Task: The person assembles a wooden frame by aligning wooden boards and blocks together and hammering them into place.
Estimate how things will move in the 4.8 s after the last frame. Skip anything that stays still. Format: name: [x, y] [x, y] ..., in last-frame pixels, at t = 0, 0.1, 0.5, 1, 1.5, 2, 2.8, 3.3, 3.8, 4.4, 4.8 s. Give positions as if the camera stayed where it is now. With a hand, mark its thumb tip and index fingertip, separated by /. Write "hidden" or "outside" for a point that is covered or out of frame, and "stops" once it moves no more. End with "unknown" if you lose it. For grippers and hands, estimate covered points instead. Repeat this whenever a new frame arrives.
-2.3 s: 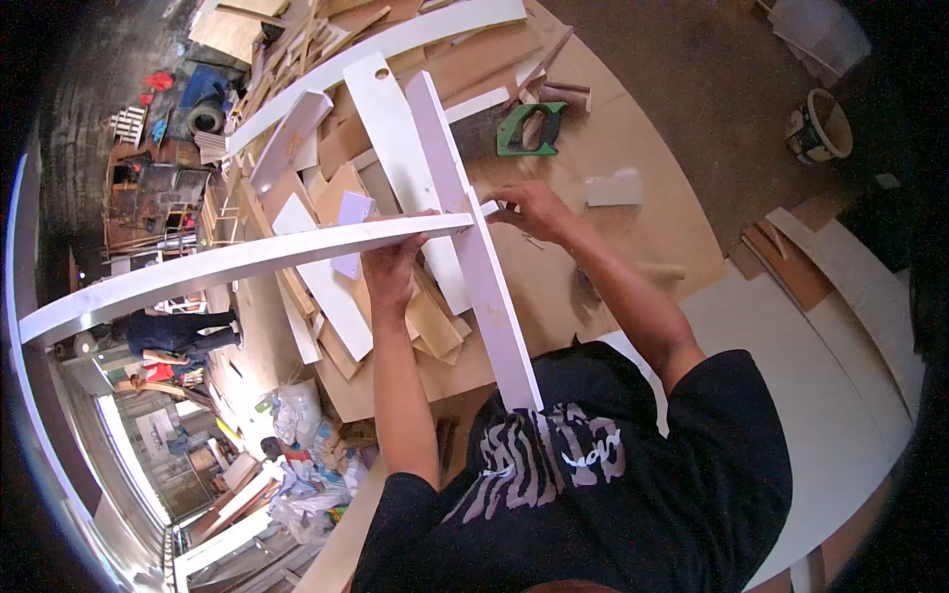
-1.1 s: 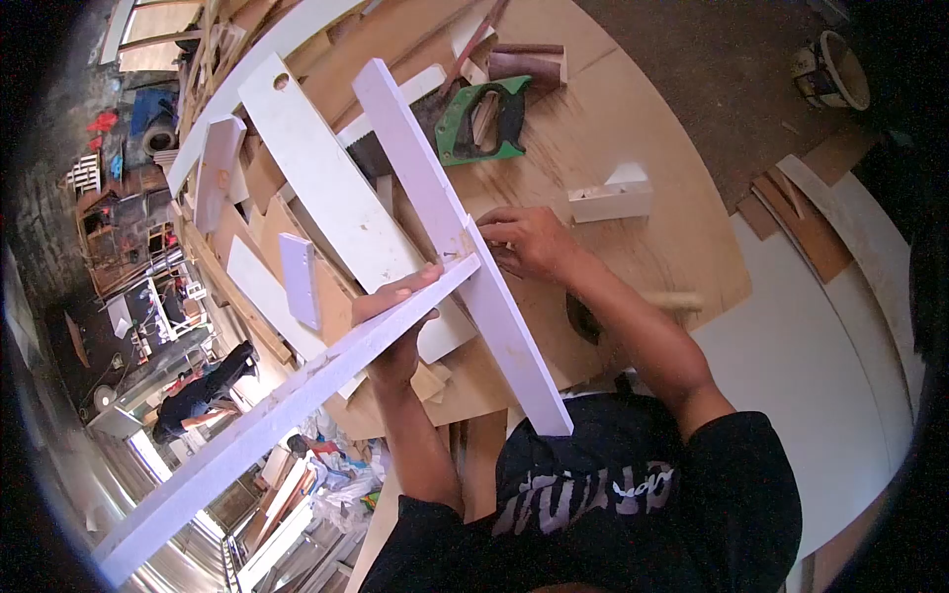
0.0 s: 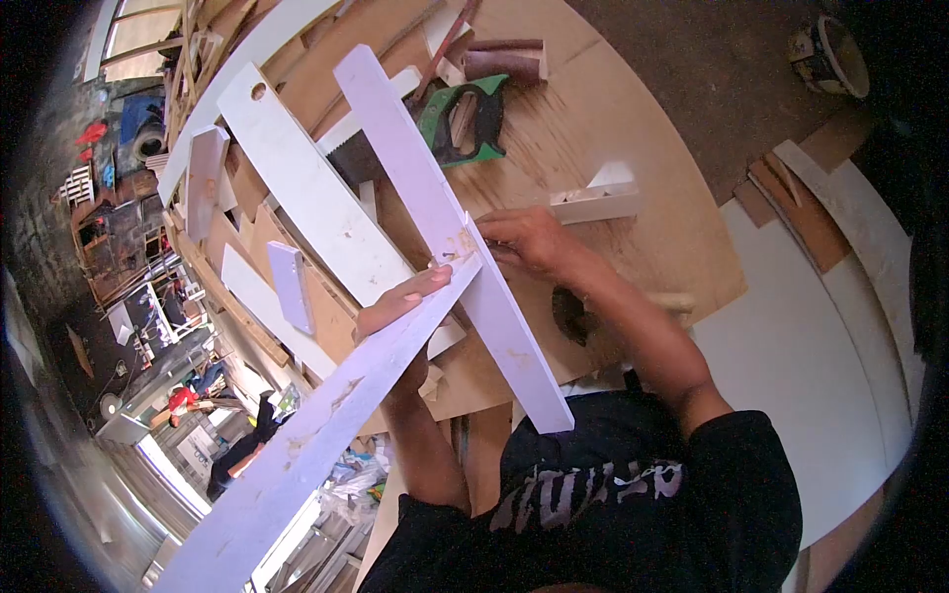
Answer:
pale lilac wooden frame: [363, 378] [367, 383] [364, 390] [361, 397] [379, 401] [397, 403] [405, 405] [414, 409] [409, 408] [393, 406] [393, 412]
claw hammer with wooden handle: [644, 304] [644, 304] [644, 304] [644, 304] [632, 268] [469, 220] [452, 235] [458, 236] [457, 235] [450, 233] [459, 246]
left hand: [429, 319]/[412, 295] [424, 324]/[416, 296] [422, 321]/[421, 293] [422, 329]/[417, 301] [424, 318]/[418, 294] [442, 293]/[453, 273] [429, 347]/[431, 299] [445, 321]/[449, 281] [444, 294]/[461, 285] [449, 300]/[461, 291] [449, 298]/[452, 284]
right hand: [490, 256]/[472, 232] [488, 258]/[471, 234] [488, 258]/[470, 236] [559, 278]/[553, 243] [640, 295]/[637, 271] [473, 245]/[509, 221] [463, 250]/[502, 224] [467, 250]/[505, 227] [461, 246]/[503, 224] [477, 252]/[516, 237] [475, 249]/[510, 238]

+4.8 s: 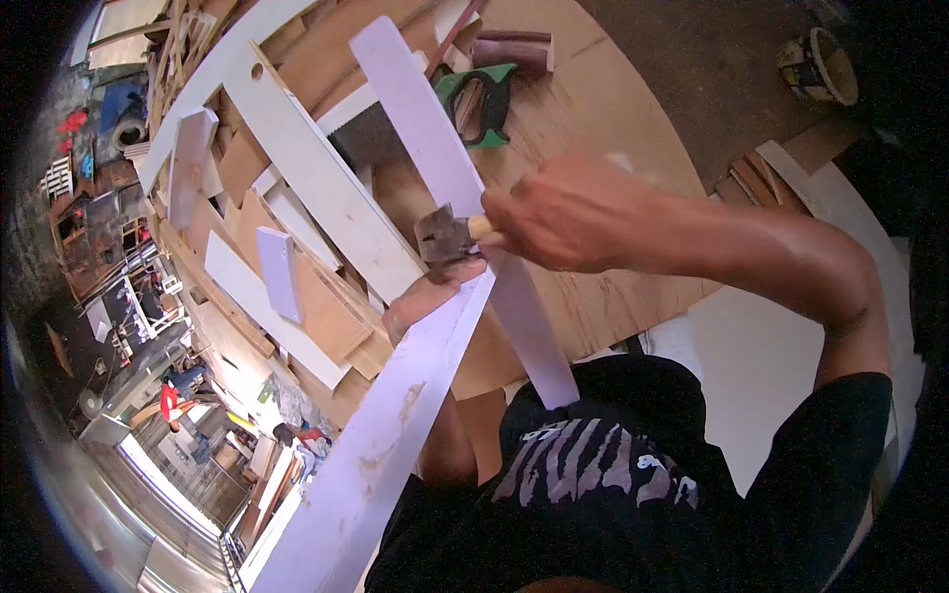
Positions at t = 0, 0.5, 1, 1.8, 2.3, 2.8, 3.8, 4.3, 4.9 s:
pale lilac wooden frame: [403, 397] [399, 398] [392, 399] [343, 435] [312, 501] [286, 424] [207, 520] [224, 561] [266, 508]
claw hammer with wooden handle: [479, 227] [485, 229] [490, 229] [494, 221] [596, 248] [566, 292] [531, 257] outside outside
small white angled wooden block: hidden hidden hidden hidden hidden hidden [369, 455] [316, 455] [413, 557]
left hand: [461, 280]/[460, 267] [460, 265]/[467, 261] [472, 279]/[468, 263] [415, 454]/[342, 329] [340, 524]/[304, 469] [283, 488]/[328, 369] outside/[178, 577] outside [230, 532]/[231, 527]
right hand: [498, 229]/[529, 220] [511, 235]/[532, 220] [511, 242]/[540, 224] [495, 236]/[509, 204] [585, 281]/[594, 249] [576, 298]/[562, 259] [543, 266]/[535, 236] [329, 452]/[318, 409] [437, 567]/[425, 521]

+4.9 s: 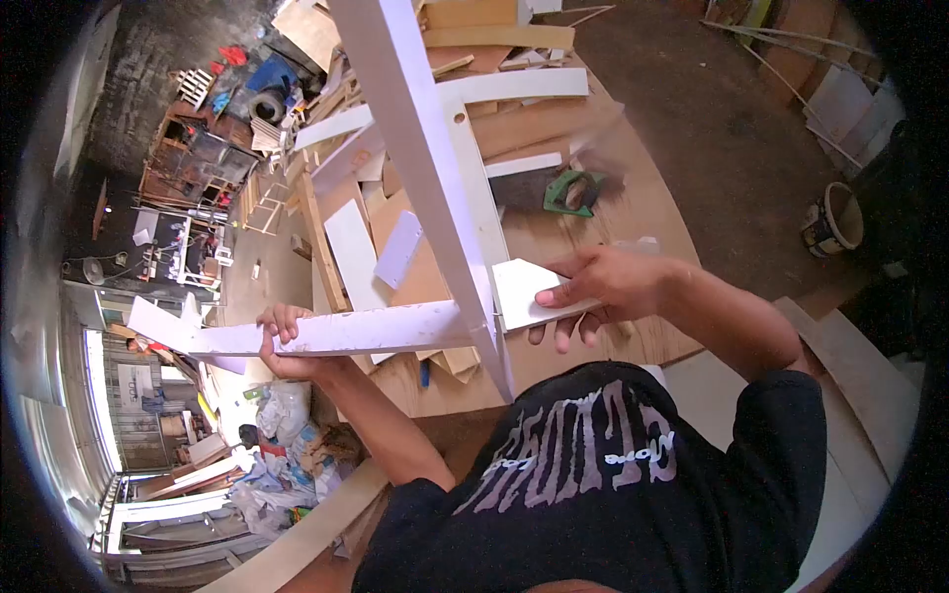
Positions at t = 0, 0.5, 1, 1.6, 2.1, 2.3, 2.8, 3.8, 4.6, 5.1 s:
pale lilac wooden frame: [326, 335] [353, 352] [336, 347] [323, 346] [320, 323] [322, 316] [323, 325] [312, 358] [308, 353] [305, 346]
small white angled wooden block: [526, 292] [542, 345] [538, 323] [535, 322] [532, 322] [502, 296] [507, 288] [474, 333] [491, 339] [497, 336]
left hand: [268, 332]/[269, 332] [290, 337]/[285, 312] [281, 341]/[265, 307] [263, 348]/[242, 301] [252, 317]/[265, 312] [250, 312]/[270, 312] [258, 327]/[280, 329] [258, 352]/[269, 353] [254, 352]/[266, 351] [250, 352]/[245, 327]
right hand: [540, 302]/[525, 305] [537, 354]/[530, 356] [534, 323]/[525, 327] [545, 328]/[521, 324] [509, 353]/[517, 268] [489, 342]/[502, 241] [495, 335]/[510, 243] [464, 384]/[464, 291] [477, 388]/[478, 293] [480, 382]/[482, 294]

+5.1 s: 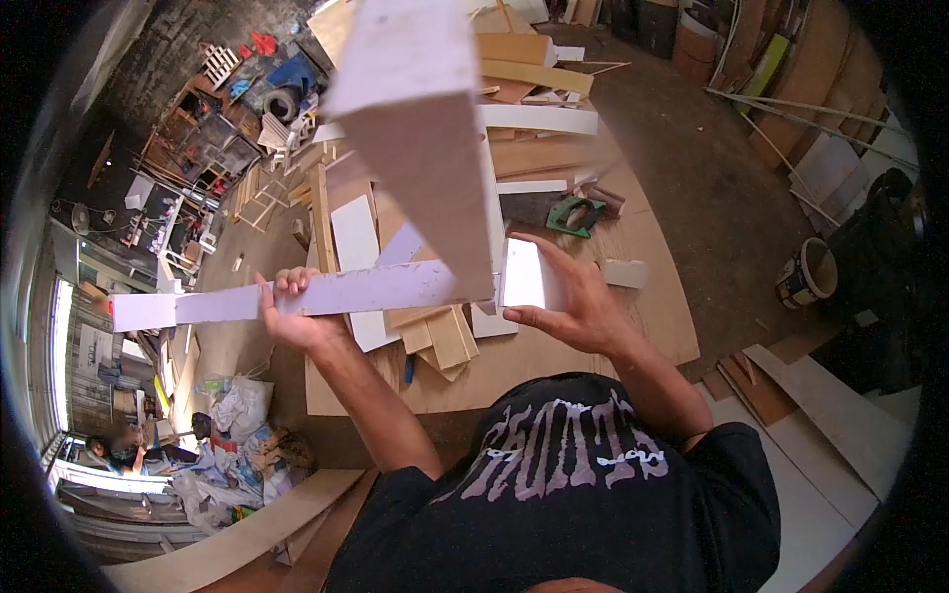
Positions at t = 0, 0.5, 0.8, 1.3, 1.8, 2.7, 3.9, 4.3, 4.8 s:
pale lilac wooden frame: [319, 294] [322, 280] [325, 277] [322, 269] [350, 243] [399, 236] [433, 255] [421, 259] [423, 262]
small white angled wooden block: [531, 276] [554, 276] [565, 271] [574, 287] [559, 287] [543, 283] [534, 268] stops
left hand: [264, 284]/[260, 264] [262, 264]/[253, 247] [268, 261]/[258, 243] [261, 247]/[247, 226] [295, 213]/[273, 188] [423, 219]/[374, 201] [485, 244]/[429, 227] stops
right hand: [512, 316]/[521, 241] [524, 312]/[533, 239] [527, 309]/[541, 234] [531, 310]/[547, 235] [526, 308]/[528, 268] [516, 299]/[524, 268] [523, 305]/[525, 273] stops

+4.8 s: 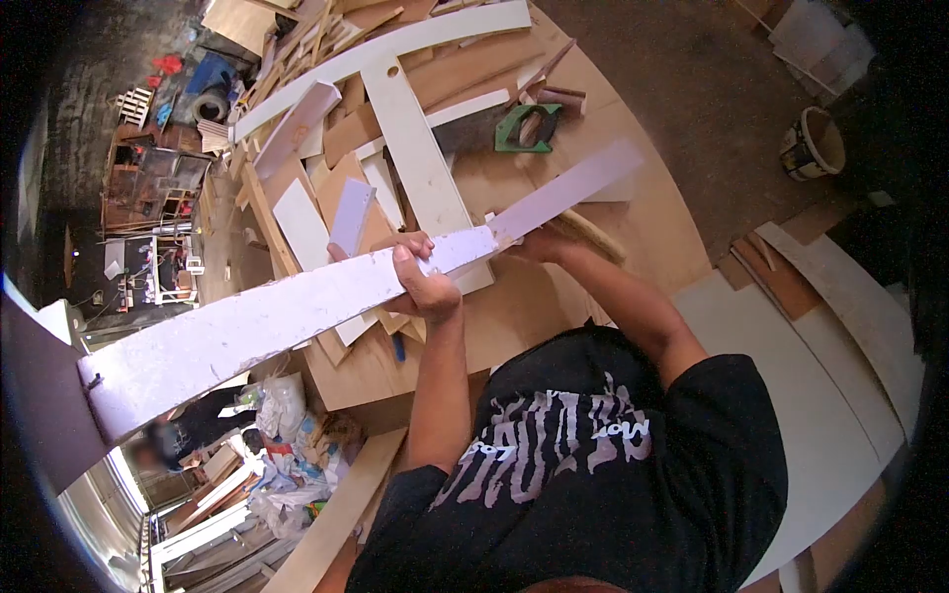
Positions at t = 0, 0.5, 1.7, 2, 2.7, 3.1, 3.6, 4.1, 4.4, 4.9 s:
pale lilac wooden frame: [326, 296] [320, 302] [319, 270] [319, 253] [307, 213] [311, 205] [324, 205] [353, 205] [330, 209] [338, 198]
claw hammer with wooden handle: [586, 230] [586, 230] [603, 282] [549, 266] [512, 265] [512, 255] [511, 250] [515, 257] [519, 255] [518, 246]
small white angled wooden block: [491, 218] [485, 220] [492, 253] stops
left hand: [396, 252]/[331, 245] [400, 252]/[324, 248] [402, 242]/[358, 221] [397, 244]/[397, 225] [398, 232]/[398, 226] [398, 222]/[392, 214] [398, 221]/[348, 199] [413, 229]/[412, 224] [403, 226]/[413, 218] [417, 219]/[427, 213]
right hand: [496, 251]/[487, 215] [502, 250]/[496, 214] [618, 303]/[619, 305] [560, 290]/[566, 282] [525, 279]/[543, 276] [526, 274]/[541, 271] [524, 267]/[540, 261] [524, 274]/[539, 267] [533, 273]/[549, 267] [535, 271]/[550, 264]

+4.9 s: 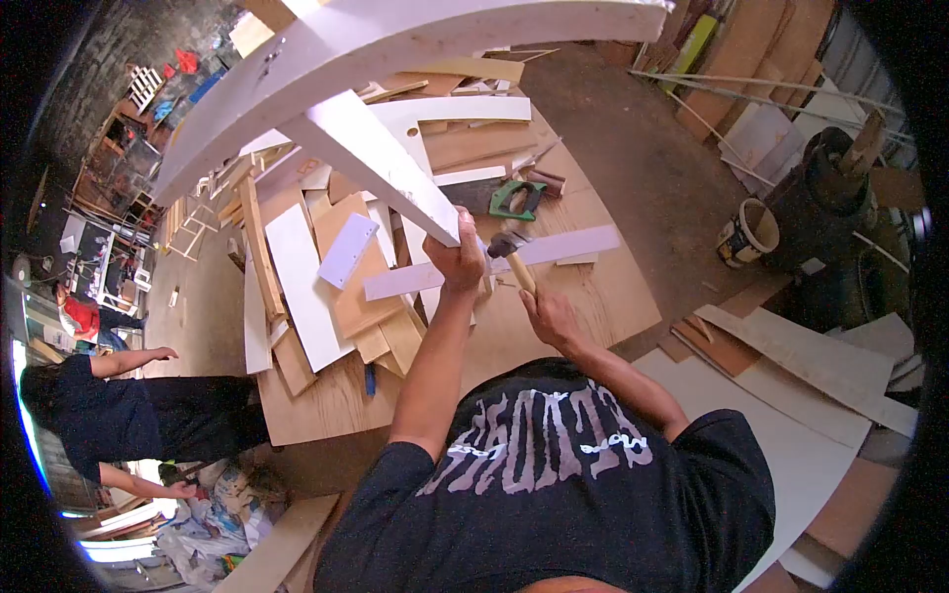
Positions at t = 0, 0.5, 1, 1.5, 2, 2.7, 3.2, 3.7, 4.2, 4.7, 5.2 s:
pale lilac wooden frame: [403, 185] [409, 191] [422, 181] [277, 217] [227, 327] [225, 363] [241, 365] [246, 372] [245, 369] [234, 354] [263, 347]
claw hammer with wooden handle: [517, 267] [520, 268] [560, 304] [547, 308] stops
small white angled wooden block: [487, 281] [487, 281] [487, 281] [487, 281] [474, 272] [388, 291] [350, 290] [351, 295] [360, 296] [398, 316] [464, 281]
left hand: [463, 216]/[468, 215] [458, 222]/[466, 222] [462, 224]/[464, 221] [294, 199]/[301, 204] [174, 316]/[173, 308] [170, 363]/[173, 355] [183, 366]/[185, 353] [186, 374]/[187, 360] [187, 363]/[188, 356] [179, 345]/[170, 332] [222, 335]/[204, 329]
right hand: [523, 295]/[534, 294] [521, 297]/[532, 299] [566, 330]/[570, 321] [561, 324]/[564, 315] [464, 298]/[477, 267] [404, 331]/[406, 264] [373, 339]/[367, 267] [371, 343]/[372, 273] [380, 339]/[381, 266] [405, 340]/[403, 262] [457, 320]/[462, 275]

